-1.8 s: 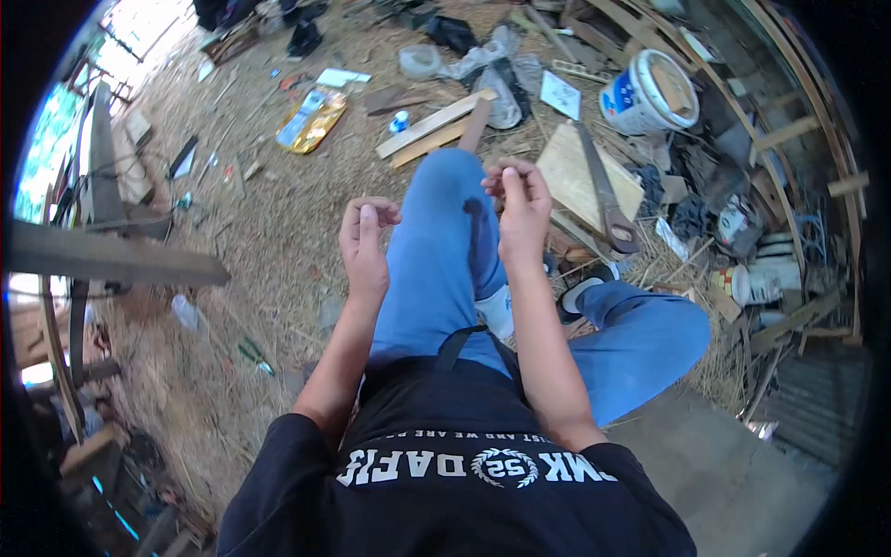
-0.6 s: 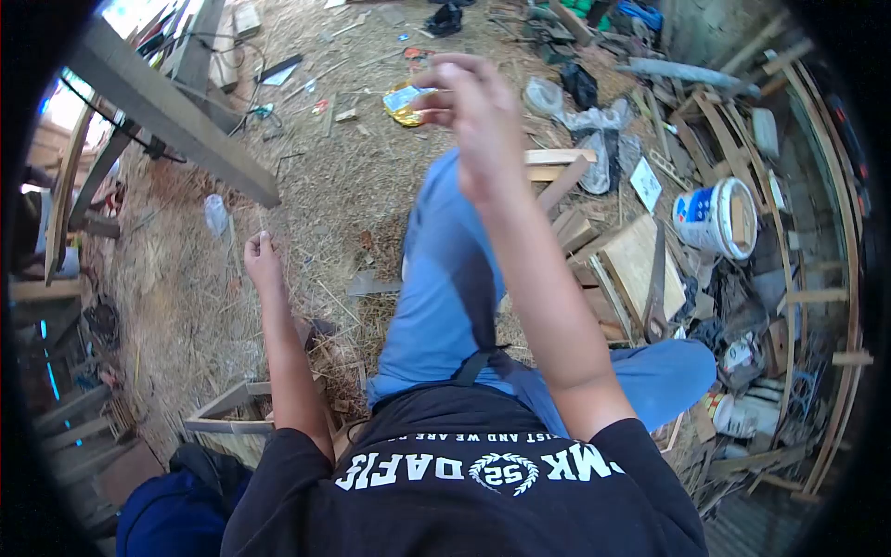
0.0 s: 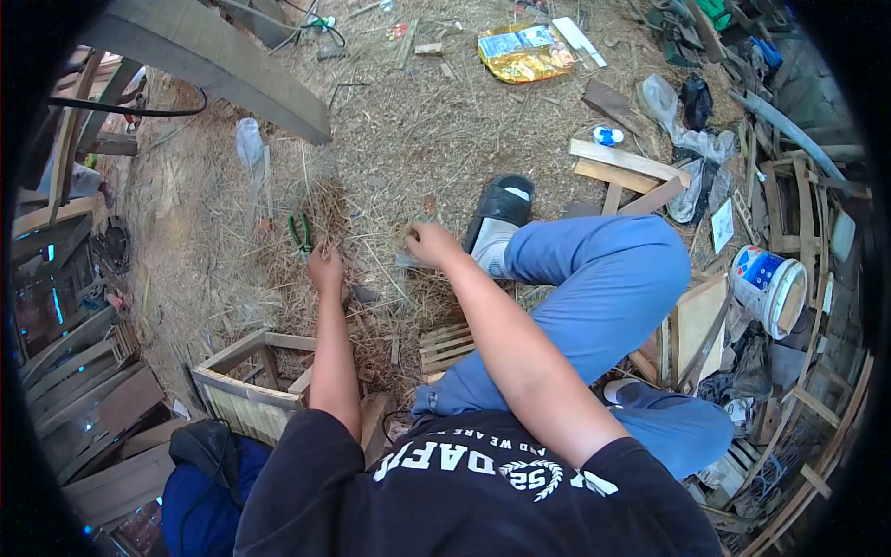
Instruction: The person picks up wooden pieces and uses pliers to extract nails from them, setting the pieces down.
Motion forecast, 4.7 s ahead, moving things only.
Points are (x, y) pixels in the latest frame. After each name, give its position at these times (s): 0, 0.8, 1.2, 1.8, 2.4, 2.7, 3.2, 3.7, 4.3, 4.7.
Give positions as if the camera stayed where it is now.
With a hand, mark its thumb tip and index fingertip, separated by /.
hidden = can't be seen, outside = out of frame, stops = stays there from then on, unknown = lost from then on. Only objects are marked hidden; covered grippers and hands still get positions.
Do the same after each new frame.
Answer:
green and yellow pliers: (302, 241) (318, 235) (391, 227) (492, 119) (810, 367) (721, 360) (702, 345) (672, 347) (650, 370) (705, 421)
light brown wooden slat with a grey edge: (613, 199) (613, 199) (613, 199) (613, 199) (613, 199) (613, 199) (613, 199) (600, 219) (624, 212) (724, 281)
left hand: (333, 246)/(320, 244) (333, 237)/(325, 229) (389, 236)/(384, 219) (451, 146)/(456, 130) (799, 360)/(809, 347) (741, 279)/(742, 261) (611, 220)/(601, 213) (610, 228)/(595, 213) (634, 204)/(636, 218) (751, 289)/(744, 290)
right hand: (408, 240)/(412, 235) (387, 236)/(388, 229) (400, 233)/(392, 213) (531, 158)/(532, 167) (802, 387)/(798, 367) (718, 370)/(711, 362) (700, 350)/(692, 346) (672, 352)/(664, 350) (647, 373)/(641, 371) (690, 434)/(689, 426)

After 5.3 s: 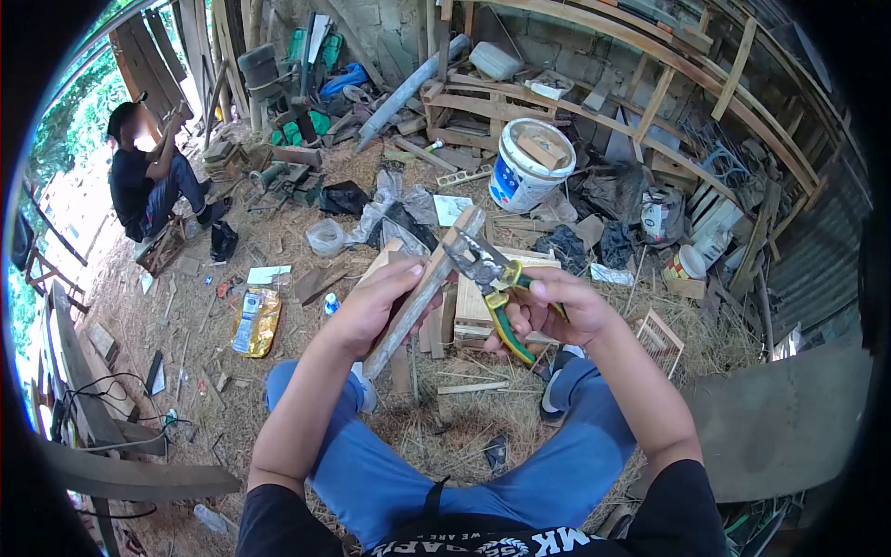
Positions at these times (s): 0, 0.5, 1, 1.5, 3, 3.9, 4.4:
green and yellow pliers: (504, 285) (471, 272) (475, 304) (477, 304) (492, 338) (514, 303) (492, 310)
light brown wooden slat with a grey edge: (423, 292) (420, 281) (425, 289) (427, 290) (451, 320) (453, 310) (434, 298)
left hand: (419, 265)/(449, 274) (413, 253)/(431, 271) (418, 273)/(437, 276) (418, 276)/(437, 275) (440, 307)/(445, 326) (436, 299)/(441, 330) (424, 277)/(429, 317)
right hand: (539, 283)/(491, 288) (500, 264)/(471, 288) (504, 300)/(457, 310) (501, 301)/(461, 325) (488, 360)/(488, 363) (507, 316)/(511, 307) (478, 324)/(489, 314)

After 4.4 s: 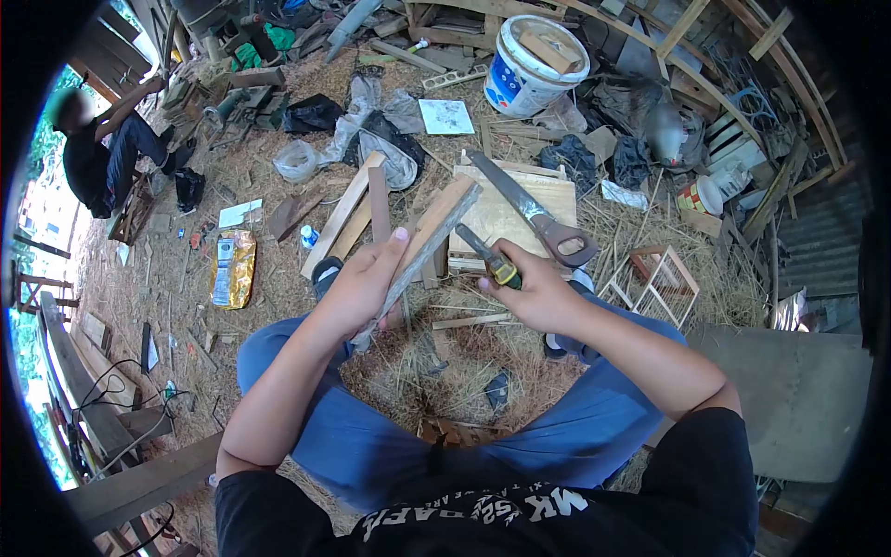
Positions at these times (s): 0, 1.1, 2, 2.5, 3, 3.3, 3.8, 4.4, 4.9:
green and yellow pliers: (497, 265) (509, 292) (503, 268) (505, 271) (508, 257) (519, 254) (513, 245) (519, 254) (515, 260)
light brown wooden slat with a grey edge: (418, 253) (420, 220) (422, 225) (422, 231) (420, 233) (438, 219) (432, 229) (435, 240) (433, 253)
left hand: (401, 229)/(412, 278) (418, 208)/(406, 238) (420, 216)/(405, 248) (417, 216)/(403, 242) (413, 215)/(416, 245) (432, 220)/(419, 233) (426, 232)/(408, 231) (433, 242)/(407, 239) (433, 255)/(423, 254)
right hand: (479, 285)/(493, 270) (502, 311)/(504, 304) (494, 288)/(498, 276) (496, 288)/(490, 278) (505, 280)/(489, 258) (528, 300)/(478, 266) (519, 290)/(467, 261) (508, 275)/(482, 272) (488, 273)/(508, 287)

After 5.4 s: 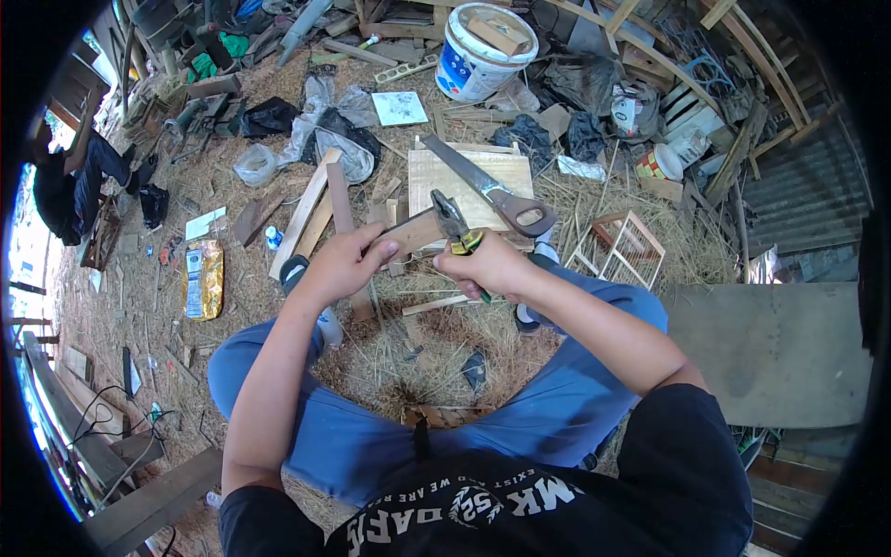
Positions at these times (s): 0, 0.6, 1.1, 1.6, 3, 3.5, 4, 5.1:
green and yellow pliers: (461, 240) (454, 258) (456, 259) (453, 257) (449, 259) (443, 266) (448, 272) (491, 252)
light brown wooden slat with a grey edge: (391, 242) (372, 234) (372, 221) (369, 226) (413, 242) (416, 248) (420, 255) (375, 234)
left hand: (395, 245)/(383, 247) (370, 237)/(352, 249) (372, 222)/(358, 229) (367, 230)/(353, 238) (400, 245)/(410, 240) (395, 251)/(406, 243) (402, 262)/(412, 257) (370, 240)/(358, 238)
right hand: (437, 263)/(454, 271) (453, 277)/(459, 262) (448, 275)/(454, 255) (447, 275)/(443, 262) (474, 290)/(424, 269) (437, 286)/(435, 290) (420, 305)/(438, 307) (480, 266)/(476, 264)

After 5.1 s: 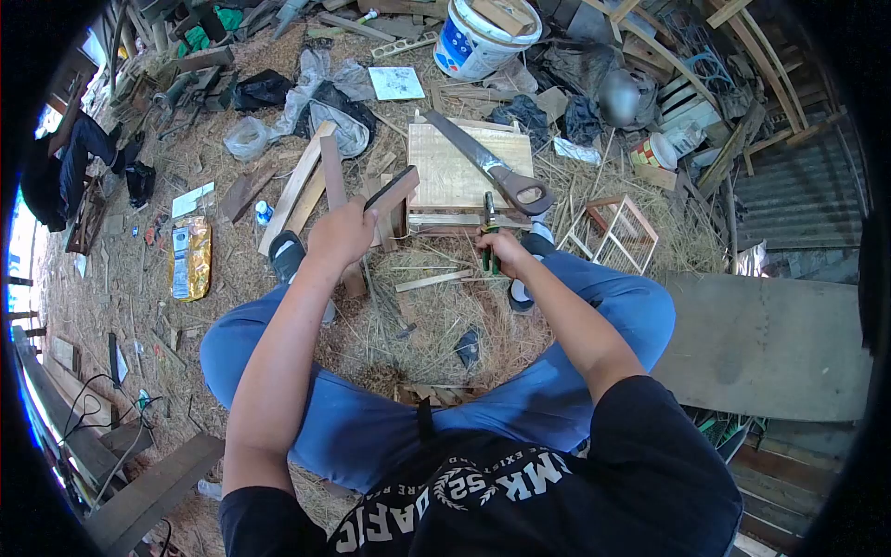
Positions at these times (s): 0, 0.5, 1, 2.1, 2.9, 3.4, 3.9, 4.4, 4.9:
green and yellow pliers: (490, 228) (490, 225) (471, 196) (463, 206) (445, 210) (459, 224) (483, 230) (470, 251) (466, 246)
light brown wooden slat with a grey edge: (376, 206) (384, 168) (374, 162) (361, 166) (388, 171) (397, 177) (406, 194) (419, 222) (417, 221)
left hand: (371, 212)/(358, 210) (372, 169)/(383, 169) (390, 170)/(389, 160) (355, 153)/(356, 153) (381, 158)/(379, 156) (356, 156)/(380, 154) (274, 130)/(376, 166) (386, 248)/(374, 229) (400, 237)/(379, 222)
right hand: (478, 242)/(474, 240) (482, 239)/(473, 227) (441, 194)/(443, 202) (447, 209)/(442, 209) (437, 213)/(414, 222) (432, 233)/(429, 246) (463, 255)/(476, 261) (448, 282)/(457, 280) (439, 270)/(453, 277)

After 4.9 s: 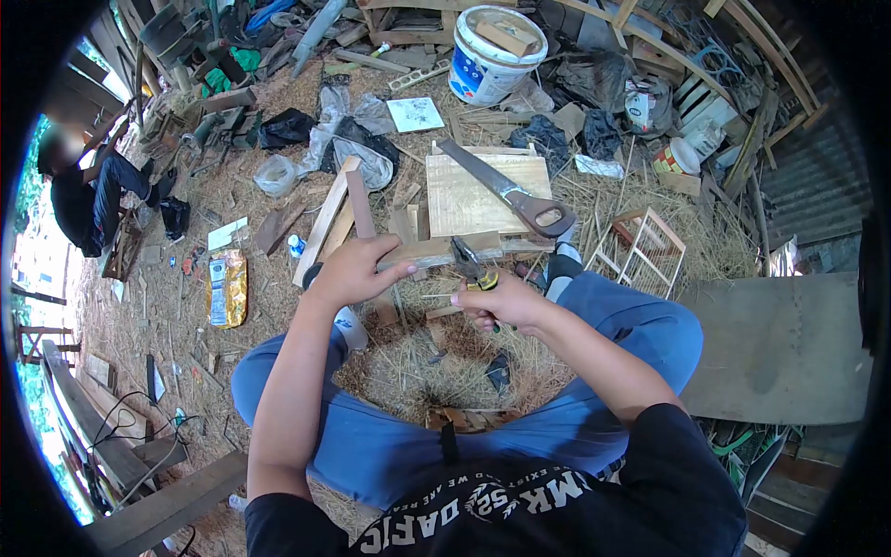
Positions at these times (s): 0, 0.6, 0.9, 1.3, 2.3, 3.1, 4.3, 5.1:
green and yellow pliers: (477, 274) (477, 272) (493, 262) (500, 258) (505, 260) (503, 235) (484, 212) (484, 212)
light brown wooden slat with a grey edge: (429, 253) (429, 265) (406, 238) (419, 237) (425, 215) (447, 198) stops
short brown wooden slat: (407, 240) (407, 240) (407, 240) (407, 240) (407, 240) (407, 240) (407, 240) (390, 247)
left hand: (414, 269)/(395, 255) (430, 270)/(401, 277) (406, 242)/(377, 258) (422, 240)/(390, 256) (424, 243)/(405, 234) (426, 248)/(417, 232) (299, 294)/(291, 284) (316, 277)/(302, 270)
right hand: (452, 299)/(467, 305) (470, 286)/(479, 276) (482, 275)/(484, 270) (486, 264)/(487, 260) (504, 281)/(487, 258) (496, 246)/(506, 234) (402, 291)/(404, 278) (392, 267)/(398, 258)

